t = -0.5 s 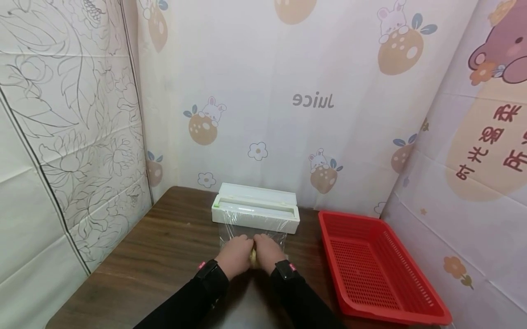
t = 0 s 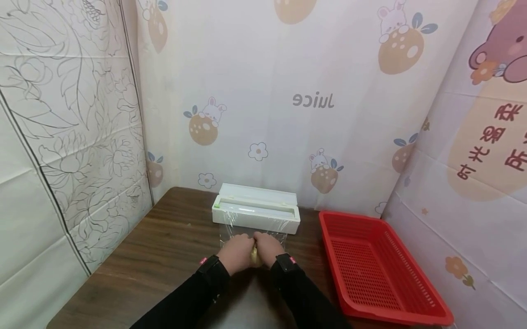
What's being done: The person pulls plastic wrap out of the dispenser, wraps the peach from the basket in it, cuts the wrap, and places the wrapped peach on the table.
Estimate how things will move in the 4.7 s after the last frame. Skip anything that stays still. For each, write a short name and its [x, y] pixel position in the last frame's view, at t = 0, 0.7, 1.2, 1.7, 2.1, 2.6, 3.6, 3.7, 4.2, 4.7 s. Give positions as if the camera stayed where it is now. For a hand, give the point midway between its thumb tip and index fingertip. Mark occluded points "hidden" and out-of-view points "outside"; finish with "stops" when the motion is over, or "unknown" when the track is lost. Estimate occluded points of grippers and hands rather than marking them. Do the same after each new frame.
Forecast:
yellow-pink peach: [255, 254] [258, 255] [259, 254] [262, 250] [258, 246] [254, 243] [257, 240] stops
left hand: [262, 258] [262, 254] [263, 253] [262, 255] [264, 252] [266, 249] [262, 238] [263, 237] [263, 234] [264, 241]
right hand: [262, 245] [262, 244] [263, 243] [273, 237] [267, 243] [265, 241] [265, 239] stops

